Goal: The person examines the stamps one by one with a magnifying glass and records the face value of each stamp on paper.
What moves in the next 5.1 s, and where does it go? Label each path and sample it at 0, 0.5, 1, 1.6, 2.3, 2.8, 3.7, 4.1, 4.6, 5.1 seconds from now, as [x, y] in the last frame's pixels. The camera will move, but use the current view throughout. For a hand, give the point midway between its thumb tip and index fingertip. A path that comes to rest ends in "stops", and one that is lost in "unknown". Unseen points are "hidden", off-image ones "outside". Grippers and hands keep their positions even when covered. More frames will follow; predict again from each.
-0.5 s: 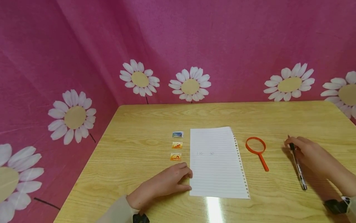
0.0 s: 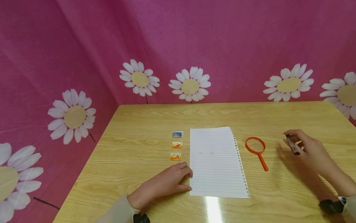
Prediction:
black ballpoint pen: [293, 145] [311, 137] [290, 138] [259, 140] [246, 142] [246, 143] [250, 143] [249, 143] [249, 144] [253, 143]
right hand: [283, 136] [280, 138] [263, 140] [239, 144] [230, 148] [230, 148] [233, 147] [233, 148] [233, 149] [236, 147]

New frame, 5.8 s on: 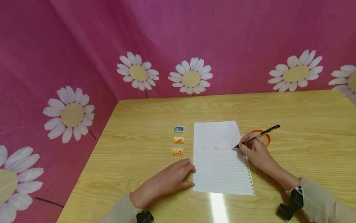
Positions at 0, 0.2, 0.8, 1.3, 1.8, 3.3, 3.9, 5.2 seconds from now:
black ballpoint pen: [256, 137] [257, 137] [258, 138] [259, 137] [264, 137] [318, 140] [320, 140] [295, 150]
right hand: [239, 143] [239, 142] [239, 141] [239, 140] [243, 140] [285, 137] [291, 135] [289, 133]

